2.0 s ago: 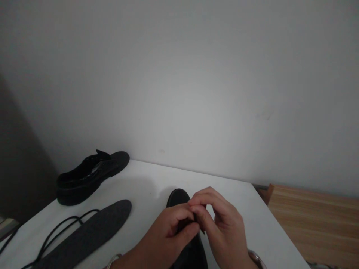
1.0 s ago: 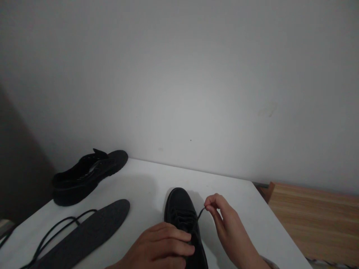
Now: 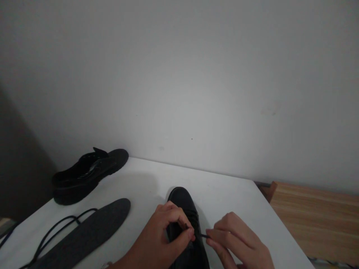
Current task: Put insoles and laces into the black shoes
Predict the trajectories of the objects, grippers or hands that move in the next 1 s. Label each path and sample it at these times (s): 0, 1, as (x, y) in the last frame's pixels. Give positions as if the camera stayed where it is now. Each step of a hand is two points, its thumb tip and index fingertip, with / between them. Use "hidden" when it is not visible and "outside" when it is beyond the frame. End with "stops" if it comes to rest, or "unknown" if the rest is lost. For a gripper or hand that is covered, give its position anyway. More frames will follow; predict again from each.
black shoelace: (199, 235) (191, 225)
left hand: (186, 229)/(190, 237) (194, 235)/(200, 240)
right hand: (207, 239)/(203, 240) (191, 226)/(188, 231)

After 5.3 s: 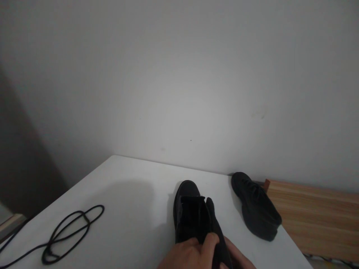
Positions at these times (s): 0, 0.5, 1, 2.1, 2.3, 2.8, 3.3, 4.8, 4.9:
black leather shoe: (191, 221) (192, 239) (188, 226) (185, 231) (185, 231) (186, 229) (183, 224) (183, 216) (183, 216)
black shoelace: (65, 235) (65, 235) (65, 235) (65, 235) (65, 235) (65, 235) (65, 235) (133, 214) (139, 211)
left hand: (208, 268)/(214, 248) (192, 202)/(192, 178) (183, 217)/(193, 194) (180, 225)/(191, 193) (180, 225)/(191, 193) (179, 225)/(191, 195) (178, 213)/(190, 191) (126, 209)/(118, 219) (139, 204)/(132, 215)

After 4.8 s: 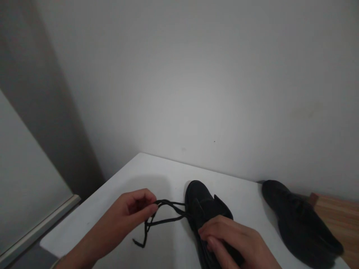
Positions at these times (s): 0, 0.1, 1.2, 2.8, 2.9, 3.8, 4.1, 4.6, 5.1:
black shoelace: (165, 211) (172, 209) (201, 182) (193, 192) (195, 192) (200, 184) (201, 186) stops
left hand: (159, 204)/(152, 212) (172, 202)/(164, 211) (120, 171)/(120, 162) (131, 149)/(134, 149) (130, 144)/(137, 148) (146, 153)/(145, 157) (185, 209)/(188, 214) (194, 214)/(197, 220) (195, 219)/(203, 214)
right hand: (207, 241)/(199, 246) (204, 238)/(197, 245) (299, 191)/(305, 191) (294, 190)/(292, 192) (278, 182)/(275, 185) (276, 195)/(273, 192) (237, 213)/(236, 220) (233, 214)/(231, 223) (232, 212)/(230, 222)

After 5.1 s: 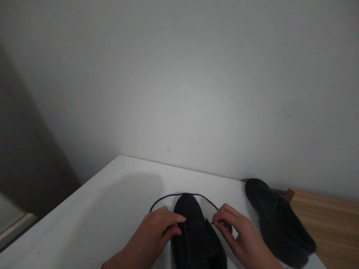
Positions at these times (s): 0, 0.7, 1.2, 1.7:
black shoelace: (182, 194) (196, 194) stops
left hand: (176, 230)/(185, 223) (190, 236)/(184, 232) (190, 229)/(188, 227) (191, 230)/(189, 229)
right hand: (215, 220)/(213, 230) (218, 219)/(217, 233) (222, 221)/(214, 229) (220, 222)/(207, 224)

